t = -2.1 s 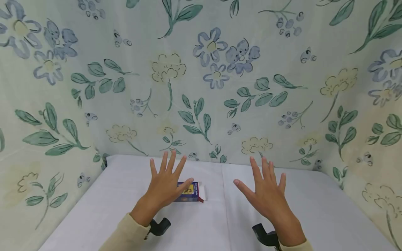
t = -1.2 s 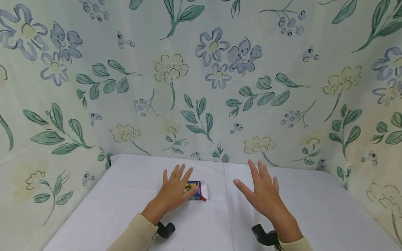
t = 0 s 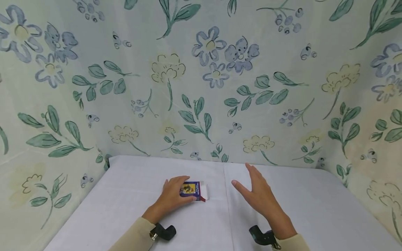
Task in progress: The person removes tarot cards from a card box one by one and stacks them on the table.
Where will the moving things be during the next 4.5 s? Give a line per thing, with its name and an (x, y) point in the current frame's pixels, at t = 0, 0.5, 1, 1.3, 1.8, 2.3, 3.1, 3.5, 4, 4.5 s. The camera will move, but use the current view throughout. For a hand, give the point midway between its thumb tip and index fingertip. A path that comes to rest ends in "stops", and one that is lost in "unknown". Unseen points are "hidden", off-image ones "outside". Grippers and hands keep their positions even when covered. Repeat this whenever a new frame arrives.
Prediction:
purple tarot card box: (190, 190) (189, 191) (188, 186) (189, 185) (194, 185) (200, 186) (201, 188) (200, 189) (201, 190) (202, 192)
left hand: (196, 188) (195, 191) (194, 187) (195, 185) (201, 186) (208, 186) (208, 189) (208, 190) (209, 190) (209, 193)
right hand: (243, 171) (242, 173) (241, 173) (240, 171) (234, 169) (222, 164) (214, 176) (215, 180) (217, 187) (218, 191)

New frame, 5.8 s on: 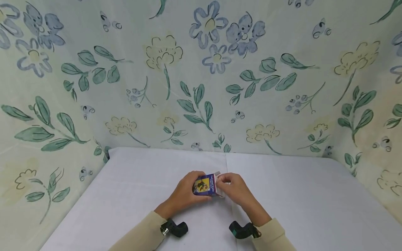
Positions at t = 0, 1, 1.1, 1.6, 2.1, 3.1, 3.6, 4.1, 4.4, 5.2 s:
blue and yellow tarot card: hidden hidden hidden hidden (217, 185) (217, 181) (220, 179) (224, 177) (228, 174) (236, 169)
right hand: (220, 184) (220, 183) (220, 183) (221, 187) (224, 185) (224, 182) (232, 178) (238, 176) (244, 173) (250, 165)

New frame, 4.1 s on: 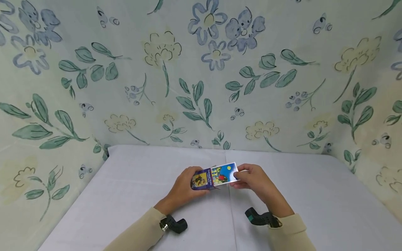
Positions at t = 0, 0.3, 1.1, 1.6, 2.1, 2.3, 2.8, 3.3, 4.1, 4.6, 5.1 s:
blue and yellow tarot card: (224, 174) (227, 171) (236, 166) (242, 162) (250, 165) (252, 166) (253, 171) (253, 170) (257, 174) (257, 176) (258, 178)
right hand: (238, 173) (243, 170) (250, 162) (255, 159) (262, 155) (263, 155) (261, 159) (263, 160) (266, 165) (265, 166) (266, 168)

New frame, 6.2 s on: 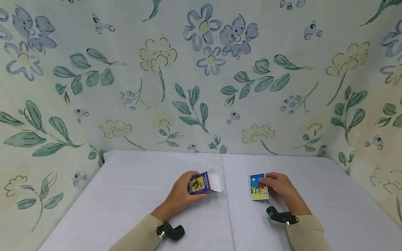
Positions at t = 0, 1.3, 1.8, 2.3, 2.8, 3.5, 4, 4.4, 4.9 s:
right hand: (266, 180) (266, 182) (266, 184) (266, 184) (266, 184) (266, 185) (266, 183) (263, 179) (250, 175)

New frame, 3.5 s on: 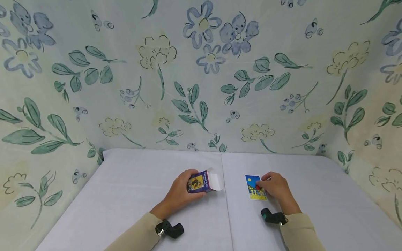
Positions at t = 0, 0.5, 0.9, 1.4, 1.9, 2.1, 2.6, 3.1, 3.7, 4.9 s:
right hand: (265, 183) (265, 182) (262, 178) (249, 174) (234, 170) (228, 170) (217, 173) (214, 177) stops

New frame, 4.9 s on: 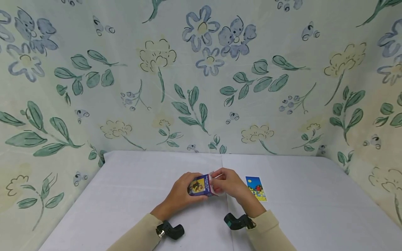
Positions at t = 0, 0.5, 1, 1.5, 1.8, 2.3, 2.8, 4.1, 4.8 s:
white tarot card with red figure and yellow coins: hidden (212, 182) (214, 181) (216, 180) (218, 178) (223, 176) (228, 174) (242, 167) (246, 169)
right hand: (213, 180) (215, 179) (220, 177) (225, 174) (230, 172) (237, 168) (243, 166) (255, 162) (259, 162)

